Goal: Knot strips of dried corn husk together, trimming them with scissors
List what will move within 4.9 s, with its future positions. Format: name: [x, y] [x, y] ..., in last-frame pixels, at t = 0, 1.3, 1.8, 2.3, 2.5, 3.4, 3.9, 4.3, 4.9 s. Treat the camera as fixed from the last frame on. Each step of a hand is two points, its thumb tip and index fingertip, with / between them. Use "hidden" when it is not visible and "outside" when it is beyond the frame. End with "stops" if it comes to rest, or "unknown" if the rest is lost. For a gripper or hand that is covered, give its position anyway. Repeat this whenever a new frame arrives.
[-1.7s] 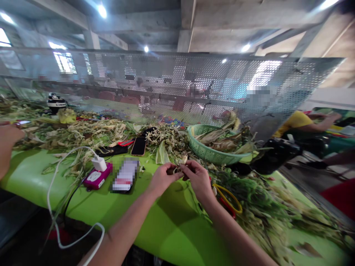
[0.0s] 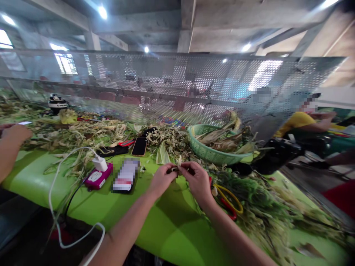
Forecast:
knotted corn husk strips: [176, 168] [176, 167] [173, 169] [173, 170] [173, 171] [172, 172] [176, 172] [179, 173] [185, 175]
left hand: [179, 173]/[180, 171] [177, 171]/[175, 172] [173, 172]/[172, 174] [173, 173]/[174, 171] [175, 174]/[174, 171] [176, 177]/[175, 175] [180, 181]/[176, 159] [188, 183]/[182, 179] [191, 183]/[185, 187]
right hand: [180, 168]/[180, 167] [187, 162]/[185, 162] [177, 172]/[177, 174] [178, 172]/[178, 175] [177, 171]/[177, 175] [177, 173]/[174, 173] [179, 172]/[179, 172] [180, 167]/[182, 166] [187, 162]/[188, 160]

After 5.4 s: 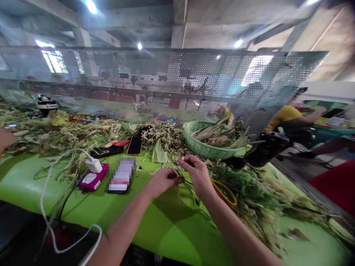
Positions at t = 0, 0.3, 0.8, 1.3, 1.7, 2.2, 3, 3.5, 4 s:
knotted corn husk strips: [179, 169] [172, 165] [172, 165] [169, 162] [165, 161] [172, 164] [172, 167] [175, 167] [167, 163]
left hand: [185, 180]/[180, 182] [176, 166]/[174, 169] [171, 162]/[168, 172] [168, 159]/[168, 168] [164, 157]/[163, 165] [172, 162]/[168, 173] [181, 171]/[181, 173] [179, 171]/[181, 176] [167, 158]/[167, 168]
right hand: [179, 160]/[181, 163] [176, 164]/[173, 162] [175, 164]/[175, 165] [175, 164]/[175, 165] [179, 163]/[182, 169] [176, 163]/[176, 166] [176, 163]/[176, 165] [179, 161]/[179, 159] [172, 166]/[175, 167]

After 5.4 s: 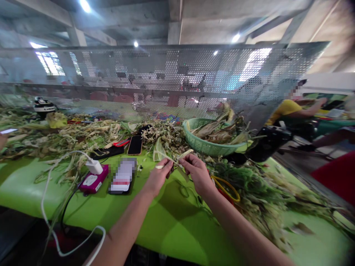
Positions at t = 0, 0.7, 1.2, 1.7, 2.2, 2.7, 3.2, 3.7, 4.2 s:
left hand: [173, 161]/[175, 167] [175, 163]/[175, 165] [169, 161]/[168, 162] [177, 167]/[179, 166] [179, 169]/[179, 170] [182, 172]/[182, 174] [173, 161]/[171, 163] [169, 159]/[168, 162] [174, 165]/[174, 165]
right hand: [179, 159]/[182, 164] [179, 158]/[181, 165] [168, 173]/[173, 176] [179, 160]/[181, 164] [178, 161]/[179, 162] [179, 160]/[181, 162] [174, 164]/[175, 165] stops

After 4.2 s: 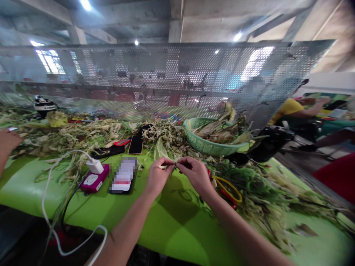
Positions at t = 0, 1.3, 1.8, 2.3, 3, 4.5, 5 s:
left hand: [175, 165]/[175, 165] [175, 164]/[174, 165] [177, 164]/[176, 165] [176, 161]/[175, 160] [173, 157]/[172, 161] [174, 161]/[176, 164] [174, 161]/[174, 161]
right hand: [177, 165]/[177, 165] [179, 164]/[178, 165] [180, 165]/[180, 167] [180, 161]/[182, 159] [176, 163]/[180, 161] [180, 158]/[182, 162] [176, 161]/[177, 165]

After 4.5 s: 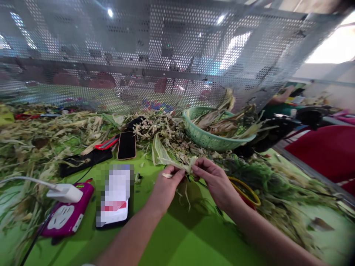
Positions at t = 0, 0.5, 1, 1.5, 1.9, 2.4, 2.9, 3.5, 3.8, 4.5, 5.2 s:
knotted corn husk strips: [187, 169] [186, 171] [185, 173] [185, 173] [184, 173] [185, 171] [182, 169] [183, 174] [185, 171] [179, 166] [190, 169]
left hand: [187, 170]/[188, 172] [187, 170]/[184, 170] [186, 171]/[183, 172] [186, 171]/[184, 172] [185, 169]/[184, 169] [188, 170]/[187, 174] [182, 167]/[180, 174] [186, 172]/[184, 174] [192, 174]/[187, 172] [178, 163]/[177, 168] [189, 171]/[189, 176]
right hand: [193, 165]/[194, 169] [188, 170]/[189, 173] [188, 174]/[190, 177] [187, 174]/[189, 176] [188, 174]/[188, 177] [189, 173]/[189, 170] [190, 172]/[191, 169] [192, 178]/[191, 177] [193, 171]/[192, 167] [188, 176]/[188, 153] [204, 163]/[191, 162]

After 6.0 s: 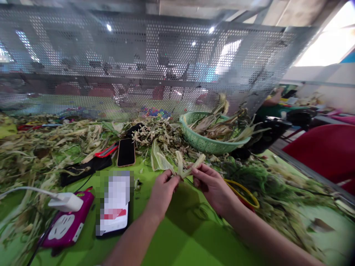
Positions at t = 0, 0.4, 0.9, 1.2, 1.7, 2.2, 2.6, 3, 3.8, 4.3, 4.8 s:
knotted corn husk strips: [184, 173] [179, 177] [184, 176] [187, 178] [180, 186] [182, 182] [182, 182] [181, 181] stops
left hand: [181, 175]/[180, 183] [184, 186]/[186, 189] [193, 187]/[194, 188] [192, 187]/[197, 188] [185, 189]/[182, 193] [185, 186]/[180, 185] [186, 186]/[181, 185] [187, 187]/[182, 185] [189, 191]/[187, 187] [189, 191]/[186, 192] [190, 191]/[189, 186]
right hand: [192, 169]/[190, 169] [184, 183]/[181, 180] [186, 179]/[187, 173] [191, 174]/[191, 174] [184, 184]/[185, 186] [189, 175]/[190, 181] [190, 175]/[191, 179] [187, 180]/[189, 182] [189, 179]/[188, 185] [187, 183]/[186, 186] [189, 181]/[181, 174]

